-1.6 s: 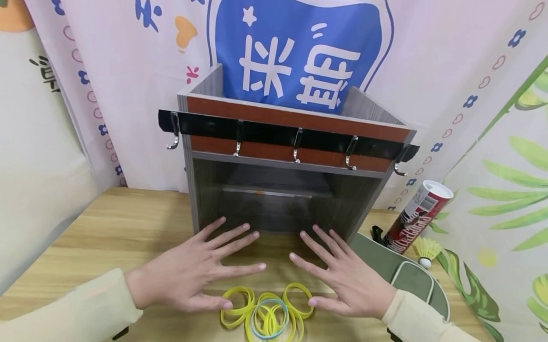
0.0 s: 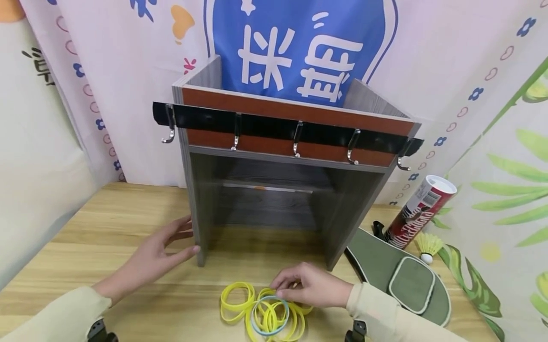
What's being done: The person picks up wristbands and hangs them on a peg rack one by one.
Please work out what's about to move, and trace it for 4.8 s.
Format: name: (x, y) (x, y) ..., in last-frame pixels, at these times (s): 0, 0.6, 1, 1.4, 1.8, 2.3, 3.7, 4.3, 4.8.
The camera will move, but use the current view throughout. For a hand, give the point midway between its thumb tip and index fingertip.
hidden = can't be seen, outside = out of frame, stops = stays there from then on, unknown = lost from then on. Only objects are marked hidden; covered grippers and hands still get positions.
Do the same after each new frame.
blue wristband: (270, 315) (270, 315) (271, 311) (272, 309) (263, 294) (232, 262) (173, 154) (175, 161) (173, 159)
left hand: (189, 231) (200, 234) (200, 236) (199, 237) stops
right hand: (267, 294) (268, 292) (271, 289) (272, 288) (267, 277) (243, 248) (196, 163) (195, 172) (218, 188)

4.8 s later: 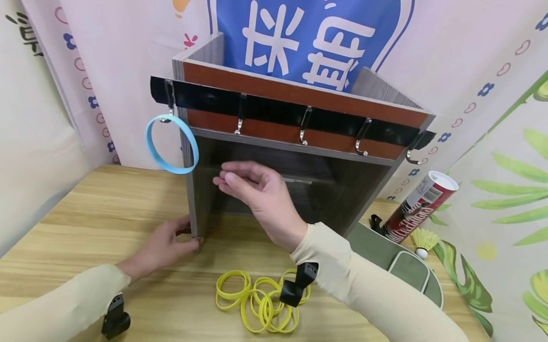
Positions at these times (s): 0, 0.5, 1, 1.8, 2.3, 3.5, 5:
yellow wristband: (256, 312) (256, 312) (256, 312) (257, 314) (260, 302) (241, 204) (235, 151)
right hand: (218, 175) (243, 248) (254, 283) (251, 295) (257, 283) (253, 196) (250, 164)

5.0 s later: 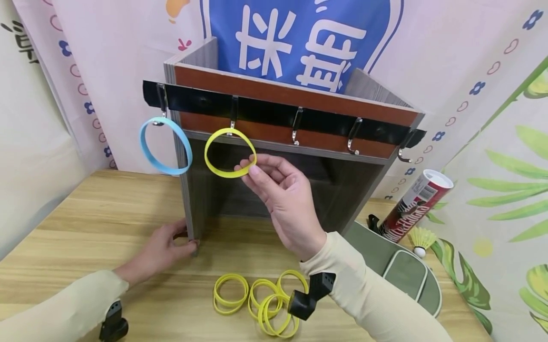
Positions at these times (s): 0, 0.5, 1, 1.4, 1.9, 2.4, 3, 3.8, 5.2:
yellow wristband: (282, 317) (282, 317) (282, 317) (282, 317) (282, 317) (281, 316) (282, 316) (291, 311) (295, 165)
right hand: (244, 165) (246, 171) (253, 209) (269, 258) (283, 292) (288, 307) (285, 308) (294, 300) (307, 170)

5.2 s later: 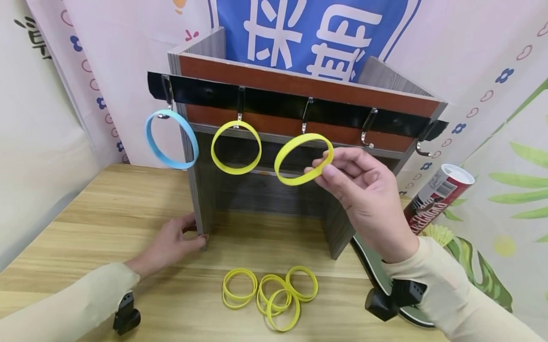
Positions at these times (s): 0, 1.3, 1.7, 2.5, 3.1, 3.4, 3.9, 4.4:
right hand: (317, 165) (310, 168) (301, 188) (267, 280) (266, 294) (266, 296) (271, 301) (277, 300)

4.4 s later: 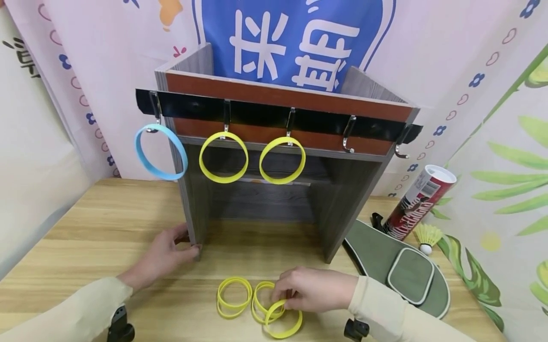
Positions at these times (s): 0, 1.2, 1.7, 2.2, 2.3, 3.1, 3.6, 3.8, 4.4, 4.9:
yellow wristband: (283, 318) (302, 223) (328, 189) (345, 164) (342, 165) stops
right hand: (272, 307) (310, 219) (339, 186) (355, 169) (351, 171) (334, 183) (294, 224) (275, 247) (253, 285) (254, 289)

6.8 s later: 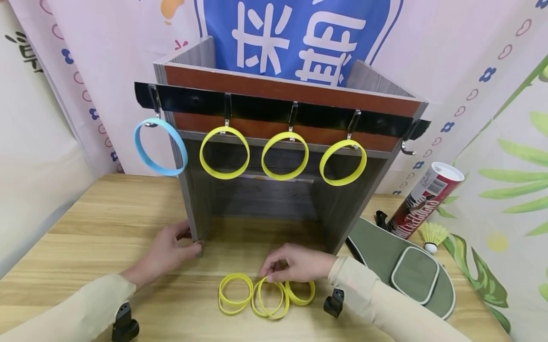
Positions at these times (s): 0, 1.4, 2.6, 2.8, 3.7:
yellow wristband: (272, 297) (308, 262) (405, 169) (401, 163) (394, 168)
right hand: (257, 279) (309, 244) (415, 166) (412, 163) (389, 179)

